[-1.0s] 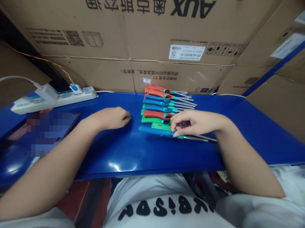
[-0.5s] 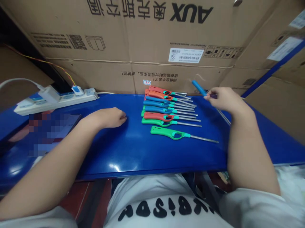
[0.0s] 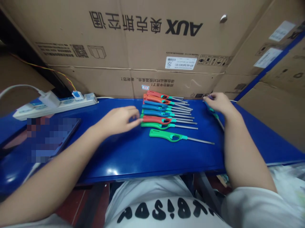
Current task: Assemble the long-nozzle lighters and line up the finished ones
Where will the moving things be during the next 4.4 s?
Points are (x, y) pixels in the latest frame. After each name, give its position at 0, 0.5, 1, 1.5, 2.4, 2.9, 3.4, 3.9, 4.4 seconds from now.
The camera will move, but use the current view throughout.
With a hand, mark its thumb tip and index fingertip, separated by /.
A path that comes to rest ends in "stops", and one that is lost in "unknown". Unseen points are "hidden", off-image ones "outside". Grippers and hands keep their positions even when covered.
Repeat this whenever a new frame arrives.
small dark-handled screwdriver: (211, 98) (152, 113) (150, 118) hidden hidden hidden hidden hidden hidden
left hand: (142, 122)/(137, 122) (153, 140)/(152, 134) (153, 142)/(151, 135) (154, 139)/(153, 134) stops
right hand: (203, 99)/(203, 102) (144, 116)/(154, 119) (142, 119)/(148, 124) (141, 115)/(153, 116) (143, 121)/(143, 117) (145, 120)/(140, 117) (144, 121)/(145, 121) (146, 122)/(145, 125) (144, 121)/(147, 124)

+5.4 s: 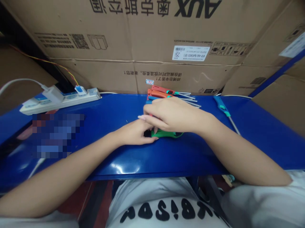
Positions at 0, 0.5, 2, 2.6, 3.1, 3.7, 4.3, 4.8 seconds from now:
green long-nozzle lighter: (174, 134) (174, 137) (175, 136) (158, 134) (177, 134) (179, 130) (208, 114) (222, 107)
small dark-handled screwdriver: hidden hidden hidden hidden (174, 118) (186, 121) hidden hidden
left hand: (157, 139)/(157, 134) (157, 139)/(156, 135) (157, 138)/(156, 135) (156, 138)/(153, 136) (155, 133)/(155, 135) (144, 117)/(140, 121) (128, 119)/(126, 121) (114, 127)/(120, 125)
right hand: (147, 118)/(151, 120) (150, 121)/(143, 120) (149, 122)/(146, 120) (157, 126)/(141, 120) (172, 124)/(177, 126) (185, 128)/(186, 127) unknown

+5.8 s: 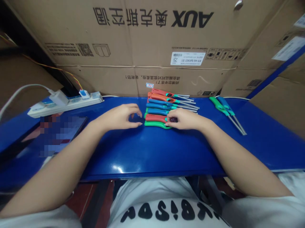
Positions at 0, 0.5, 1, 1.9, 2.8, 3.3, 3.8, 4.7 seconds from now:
green long-nozzle lighter: (168, 126) (169, 127) (171, 130) (173, 137) (172, 138) (174, 139) (169, 138) (161, 137)
small dark-handled screwdriver: (173, 119) (175, 116) (168, 114) (163, 118) hidden hidden hidden hidden
left hand: (141, 124)/(141, 119) (153, 137)/(148, 130) (155, 141)/(155, 133) (157, 146)/(153, 139) (157, 142)/(157, 135) (157, 142)/(159, 135) unknown
right hand: (166, 125)/(172, 125) (167, 121)/(173, 120) (159, 115)/(164, 117) (154, 118)/(159, 120) (152, 123)/(156, 125) (150, 124)/(150, 125) (150, 124)/(149, 124) (152, 125)/(155, 128)

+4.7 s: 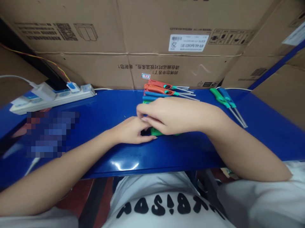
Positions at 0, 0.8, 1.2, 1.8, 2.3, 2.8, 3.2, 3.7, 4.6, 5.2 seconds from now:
green long-nozzle lighter: (158, 133) (157, 133) (157, 133) (157, 133) (172, 133) (158, 133) (157, 133) (173, 133) (156, 133) (157, 133)
right hand: (148, 120)/(152, 123) (151, 119)/(148, 122) (151, 118)/(151, 123) (150, 119)/(144, 118) (147, 118)/(146, 119) (152, 119)/(149, 119) (150, 119)/(147, 119) (148, 117)/(148, 119) (149, 118)/(139, 112) (153, 121)/(145, 119)

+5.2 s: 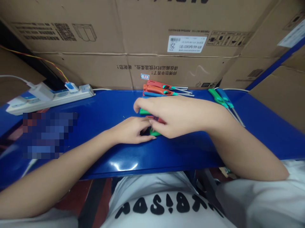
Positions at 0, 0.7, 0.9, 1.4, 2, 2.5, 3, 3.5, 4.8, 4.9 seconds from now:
green long-nozzle lighter: (155, 133) (176, 129) (175, 130) (176, 126) (217, 102) (216, 102) stops
red long-nozzle lighter: hidden (169, 120) (169, 120) (169, 120) (169, 120) (169, 121) (172, 129) (173, 130) (170, 132) (158, 132)
small dark-handled screwdriver: hidden (178, 110) (180, 119) (183, 115) (193, 97) (202, 81) (162, 109) (163, 109) hidden hidden
left hand: (154, 137)/(151, 133) (154, 133)/(155, 133) (154, 132)/(154, 132) (144, 117)/(140, 119) (125, 113)/(121, 116) (146, 119)/(147, 115) (158, 136)/(158, 127) (159, 138)/(158, 129) (156, 138)/(161, 130) (156, 137)/(160, 131)
right hand: (151, 122)/(144, 119) (171, 114)/(179, 118) (178, 128)/(178, 126) (179, 125)/(181, 123) (215, 101)/(220, 105) (195, 81)/(196, 89) (154, 102)/(160, 111) (154, 104)/(160, 112) (145, 116)/(142, 113) (147, 118)/(136, 112)

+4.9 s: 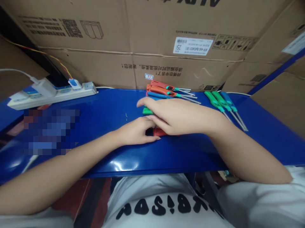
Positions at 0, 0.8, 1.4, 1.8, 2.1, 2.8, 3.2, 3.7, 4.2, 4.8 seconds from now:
red long-nozzle lighter: (161, 133) (159, 134) (175, 133) (175, 133) (173, 134) (158, 134) (158, 133) (158, 133) (165, 134) (158, 134)
right hand: (152, 118)/(141, 112) (154, 121)/(145, 117) (149, 118)/(153, 118) (146, 114)/(162, 113) (151, 120)/(155, 119) (152, 118)/(151, 118) (153, 123)/(148, 121) (153, 119)/(151, 119) (152, 120)/(154, 121) (151, 119)/(147, 118)

